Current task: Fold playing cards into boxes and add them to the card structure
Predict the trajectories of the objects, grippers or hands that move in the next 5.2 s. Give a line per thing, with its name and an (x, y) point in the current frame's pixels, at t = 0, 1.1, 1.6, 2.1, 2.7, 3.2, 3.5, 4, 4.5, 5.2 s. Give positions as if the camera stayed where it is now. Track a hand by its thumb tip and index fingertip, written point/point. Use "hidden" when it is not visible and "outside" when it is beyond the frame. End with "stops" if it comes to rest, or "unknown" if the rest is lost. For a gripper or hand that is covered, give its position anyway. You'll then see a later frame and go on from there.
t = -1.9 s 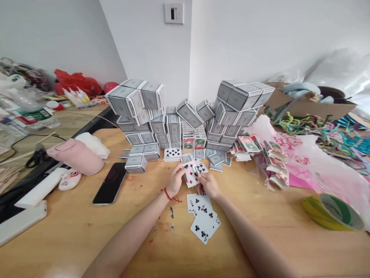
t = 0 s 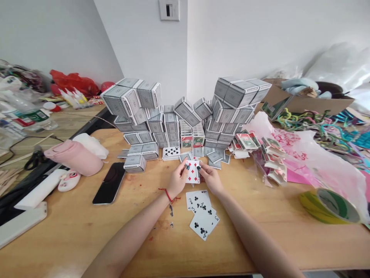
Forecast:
red diamond playing card with grey back: (193, 171) (194, 176) (191, 180) (191, 178) (191, 179) (191, 181) (194, 169) (191, 176) stops
left hand: (189, 169)/(189, 160) (188, 170)/(190, 169) (189, 173)/(193, 174) (190, 168)/(192, 170) (190, 169)/(188, 175) (188, 169)/(186, 179) (190, 169)/(187, 172) (187, 168)/(188, 171) stops
right hand: (199, 168)/(194, 163) (198, 170)/(197, 169) (197, 171)/(197, 173) (195, 171)/(197, 173) (194, 174)/(195, 175) (194, 175)/(197, 178) (200, 168)/(201, 165) (196, 172)/(195, 173) (196, 171)/(197, 171) (195, 172)/(195, 169)

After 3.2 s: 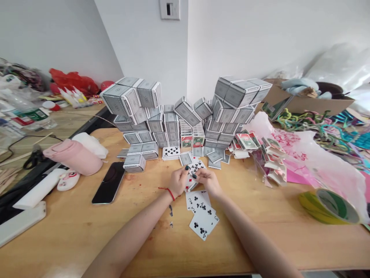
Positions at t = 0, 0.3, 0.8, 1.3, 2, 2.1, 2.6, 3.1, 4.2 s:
red diamond playing card with grey back: (191, 181) (194, 169) (191, 175) (190, 173) (190, 175) (189, 175) (187, 181) (190, 178) (189, 175)
left hand: (188, 168)/(185, 178) (190, 168)/(187, 172) (187, 168)/(188, 171) (184, 165)/(188, 169) (185, 169)/(188, 168) (184, 169)/(188, 169) (185, 173)/(187, 176) (190, 170)/(192, 168) (188, 164)/(186, 168)
right hand: (194, 175)/(197, 178) (200, 168)/(201, 165) (196, 172)/(195, 173) (196, 171)/(197, 171) (195, 172)/(195, 169) (194, 173)/(194, 170) (194, 172)/(193, 174) (194, 174)/(195, 175) (192, 175)/(191, 172)

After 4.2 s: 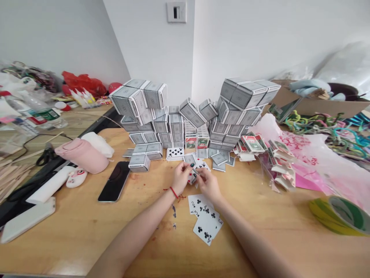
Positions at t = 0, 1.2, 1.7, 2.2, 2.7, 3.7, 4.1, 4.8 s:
red diamond playing card with grey back: (193, 176) (196, 175) (198, 174) (199, 169) (200, 171) (199, 176) (201, 176) (202, 172)
left hand: (192, 165)/(190, 170) (192, 169)/(196, 166) (193, 171)/(198, 167) (190, 168)/(188, 166) (199, 179)/(196, 179) (197, 184)/(198, 183) (200, 185)/(200, 186) (197, 174)/(196, 178)
right hand: (197, 177)/(196, 173) (201, 174)/(201, 176) (201, 173)/(201, 172) (207, 167)/(204, 165) (204, 170)/(202, 165) (199, 176)/(199, 170) (200, 178)/(203, 172) (199, 180)/(203, 164)

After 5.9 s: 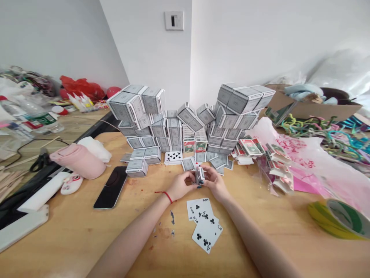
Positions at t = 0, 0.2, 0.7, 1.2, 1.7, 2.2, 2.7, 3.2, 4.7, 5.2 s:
red diamond playing card with grey back: (200, 176) (200, 176) (198, 175) (197, 175) (197, 176) (195, 175) (194, 176) (194, 178) (195, 182) (194, 183)
left hand: (199, 186)/(195, 183) (200, 187)/(196, 184) (197, 185)/(195, 185) (193, 184)/(193, 183) (193, 184)/(197, 170) (192, 183)/(195, 170) (190, 176)/(192, 176) (188, 175)/(189, 176) (190, 176)/(191, 174) (190, 173)/(193, 177)
right hand: (202, 182)/(202, 168) (202, 184)/(202, 168) (204, 176)/(199, 167) (201, 176)/(200, 185) (201, 176)/(200, 185) (198, 179)/(194, 179) (198, 181)/(194, 176) (199, 181)/(196, 177) (200, 177)/(197, 183) (198, 178)/(199, 187)

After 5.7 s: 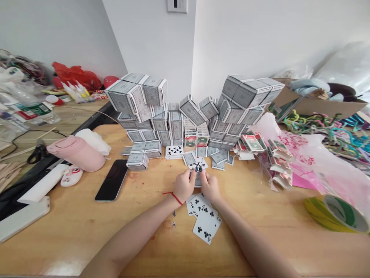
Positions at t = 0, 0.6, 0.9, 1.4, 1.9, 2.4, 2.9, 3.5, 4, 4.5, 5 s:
red diamond playing card with grey back: (198, 179) (195, 178) (196, 176) (192, 173) (191, 176) (192, 179) (193, 177) (197, 175) (199, 175) stops
left hand: (195, 172)/(195, 179) (190, 167)/(191, 175) (190, 166)/(191, 174) (186, 165)/(191, 167) (196, 173)/(194, 173) (194, 171)/(194, 174) (190, 166)/(190, 175) (192, 169)/(193, 176) (195, 170)/(192, 180) (196, 173)/(193, 182) (192, 172)/(192, 181)
right hand: (201, 171)/(203, 184) (196, 175)/(199, 189) (198, 172)/(201, 185) (196, 176)/(199, 184) (194, 180)/(196, 186) (194, 179)/(193, 183) (198, 174)/(197, 178) (202, 169)/(202, 176) (205, 169)/(203, 174) (203, 169)/(200, 174) (209, 166)/(206, 172)

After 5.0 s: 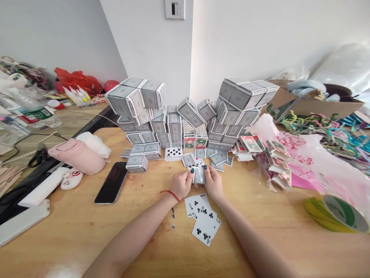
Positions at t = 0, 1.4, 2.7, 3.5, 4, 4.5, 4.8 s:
red diamond playing card with grey back: (198, 175) (213, 159) (213, 159) (213, 159) hidden hidden hidden
red heart playing card: hidden (197, 163) (194, 167) (198, 169) (212, 164) (213, 163) (205, 163)
folded grey-backed card: (188, 160) (185, 159) hidden hidden hidden (175, 168) (174, 168)
left hand: (191, 173)/(191, 182) (196, 177)/(199, 170) (184, 170)/(189, 163) (193, 176)/(195, 164) (195, 176)/(196, 170) (196, 176)/(196, 174) (190, 172)/(196, 168)
right hand: (207, 167)/(204, 173) (203, 174)/(202, 165) (200, 179)/(199, 166) (200, 177)/(203, 164) (212, 168)/(213, 174) (214, 166)/(215, 169) (208, 168)/(207, 169)

